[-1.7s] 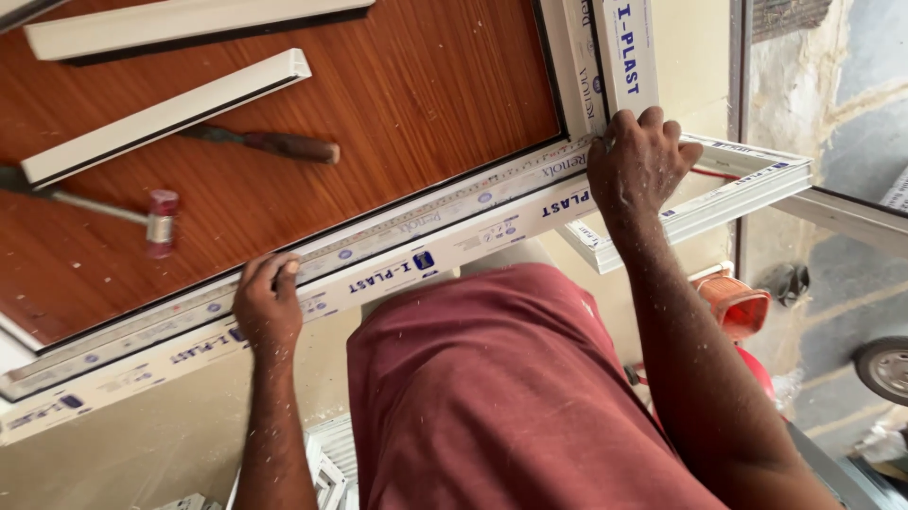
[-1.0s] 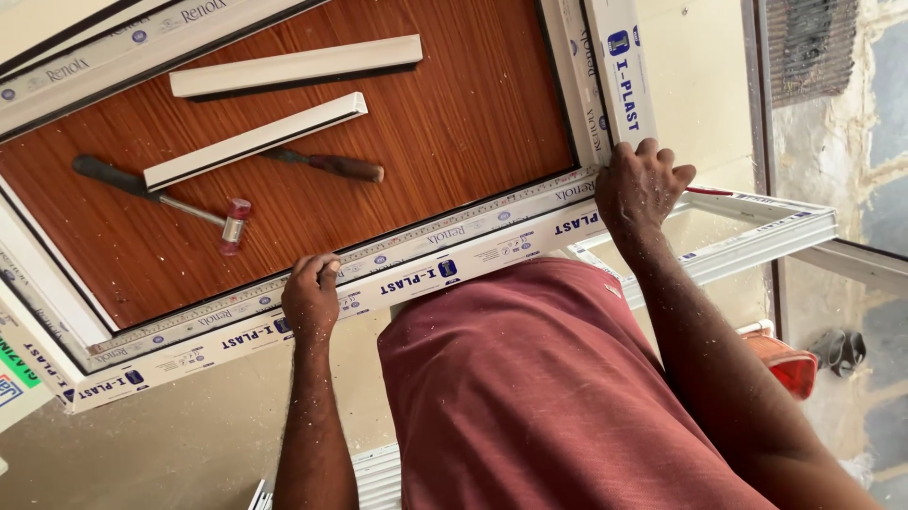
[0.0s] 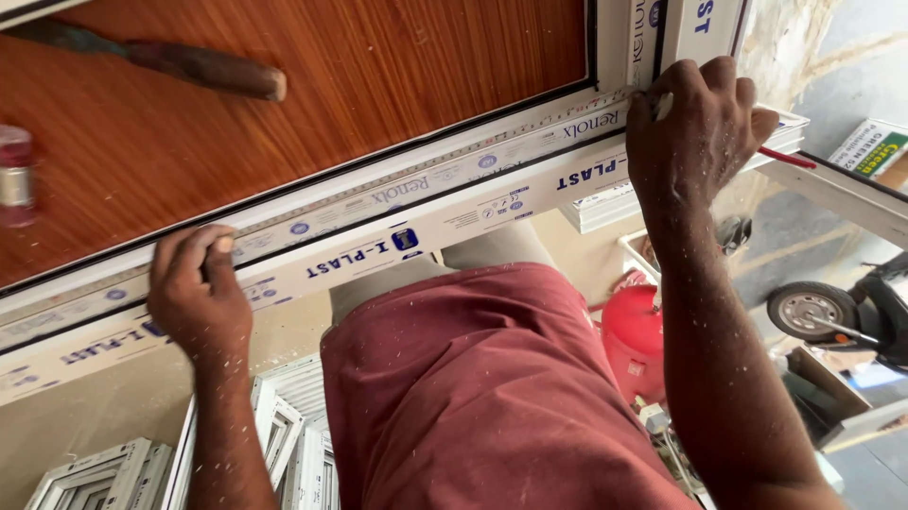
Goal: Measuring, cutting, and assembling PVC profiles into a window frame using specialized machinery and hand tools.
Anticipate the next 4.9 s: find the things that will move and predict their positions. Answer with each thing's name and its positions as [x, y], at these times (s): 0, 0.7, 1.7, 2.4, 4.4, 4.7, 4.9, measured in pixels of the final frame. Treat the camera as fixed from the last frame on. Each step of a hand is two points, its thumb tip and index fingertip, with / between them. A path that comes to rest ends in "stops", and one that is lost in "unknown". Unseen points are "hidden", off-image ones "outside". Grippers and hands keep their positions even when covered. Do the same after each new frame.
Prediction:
tape measure: [411, 170] [438, 160] [415, 320] [388, 327] hidden hidden hidden
left hand: [221, 239]/[228, 237] [214, 252]/[219, 244] [261, 459]/[220, 406] outside outside unknown
right hand: [650, 106]/[660, 100] [629, 115]/[638, 107] [421, 317]/[447, 257] [366, 338]/[422, 325] outside outside outside

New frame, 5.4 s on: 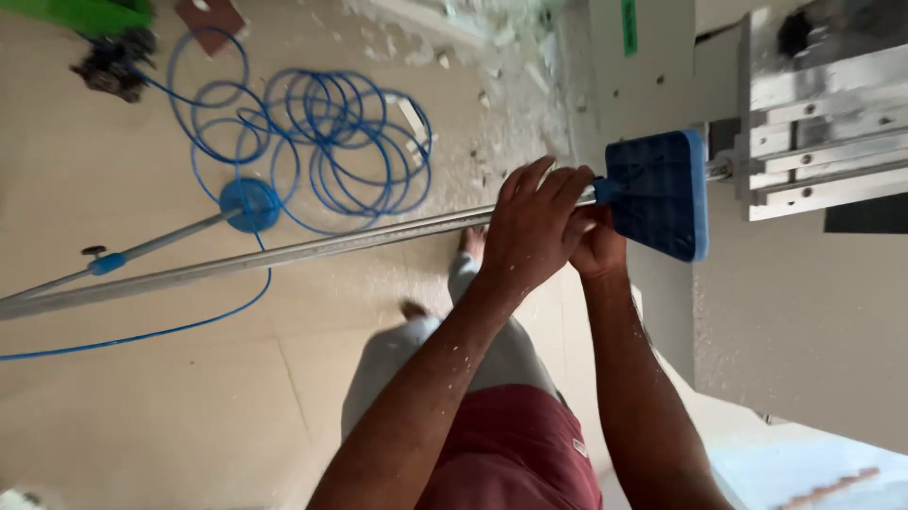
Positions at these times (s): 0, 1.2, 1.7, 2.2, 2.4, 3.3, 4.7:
blue stop plate: [657, 194] [645, 227] [636, 222] [583, 246] [570, 247] [468, 260] [417, 297]
left hand: [585, 221]/[586, 175] [597, 225]/[600, 188] [558, 216]/[562, 190] [529, 248]/[547, 216] [543, 264]/[560, 227] [468, 276]/[465, 247] [414, 274]/[416, 248]
right hand: [605, 183]/[577, 173] [612, 203]/[588, 202] [591, 213]/[578, 197] [536, 241]/[533, 212] [544, 250]/[540, 218] [507, 276]/[498, 253] [436, 266]/[415, 251]

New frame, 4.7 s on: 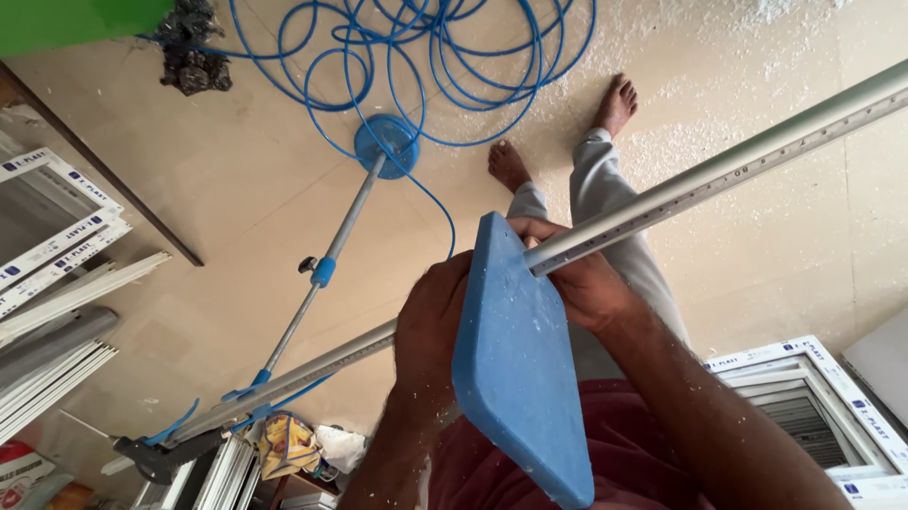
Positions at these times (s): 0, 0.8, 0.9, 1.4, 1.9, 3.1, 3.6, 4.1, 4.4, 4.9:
blue stop plate: [519, 361] [506, 361] [507, 361] [499, 359] [492, 359] [501, 362] [489, 360] [484, 356] [478, 357] [482, 341]
left hand: [504, 296]/[488, 262] [501, 305]/[487, 269] [499, 301]/[489, 264] [484, 309]/[475, 259] [474, 300]/[466, 259] [488, 309]/[474, 273] [473, 302]/[467, 266] [425, 300]/[424, 278] [461, 299]/[459, 268] [464, 303]/[463, 273]
right hand: [531, 249]/[495, 235] [529, 241]/[491, 228] [529, 237]/[490, 230] [516, 238]/[484, 229] [504, 236]/[493, 247] [524, 248]/[518, 250] [519, 236]/[512, 250] [516, 243]/[513, 248] [494, 222]/[478, 241] [516, 233]/[483, 230]

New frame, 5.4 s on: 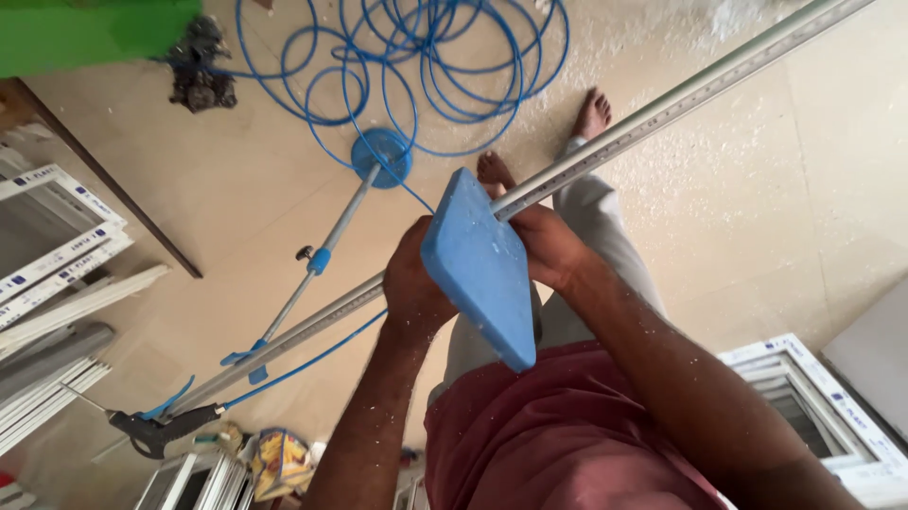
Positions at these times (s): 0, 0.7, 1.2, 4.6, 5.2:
blue stop plate: [480, 266] [566, 303] [552, 378] outside outside
left hand: [483, 260]/[465, 227] [522, 249]/[510, 213] [475, 274]/[460, 255] unknown
right hand: [496, 198]/[474, 180] [538, 187]/[495, 196] [810, 312]/[784, 301] unknown

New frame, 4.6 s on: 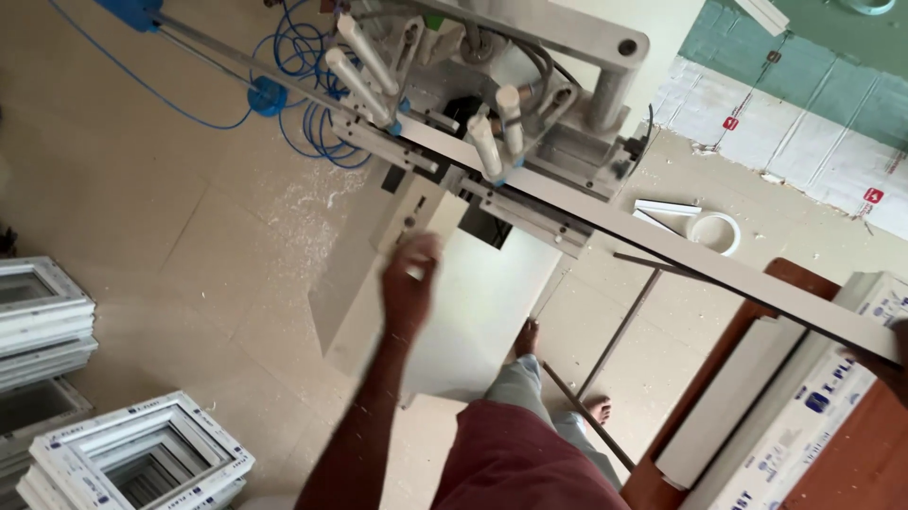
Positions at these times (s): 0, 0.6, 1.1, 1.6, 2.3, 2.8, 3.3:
long white PVC profile with black seal: [653, 241] [571, 193] [556, 207] [517, 182] [478, 160] [482, 161] [490, 173]
left hand: [439, 250]/[435, 237] [326, 53]/[303, 68] [337, 50]/[333, 58] [340, 44]/[343, 54] [340, 40]/[347, 48] [331, 36]/[344, 44] [336, 43]/[338, 56]
right hand: [813, 310]/[843, 301] [637, 208]/[670, 151] unknown

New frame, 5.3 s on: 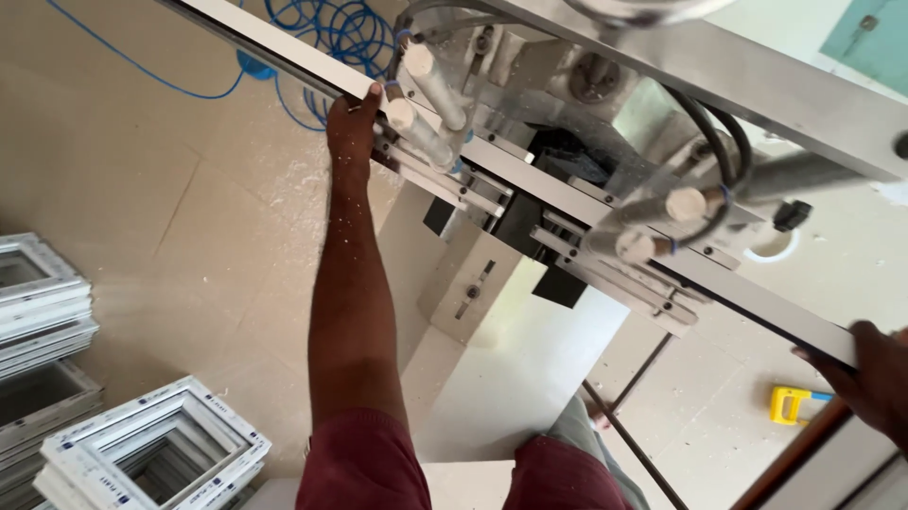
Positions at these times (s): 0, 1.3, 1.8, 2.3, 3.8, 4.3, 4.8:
long white PVC profile with black seal: [532, 181] [604, 64] [604, 64] [604, 64] [467, 124] [443, 103] [482, 145]
left hand: [376, 87]/[374, 92] [236, 432]/[239, 427] [127, 268]/[159, 262] [121, 131]/[153, 131] [302, 6]/[315, 37] outside outside/[279, 11]
right hand: [802, 354]/[856, 360] [464, 425]/[487, 417] [378, 215]/[397, 205] [420, 121]/[428, 120] unknown

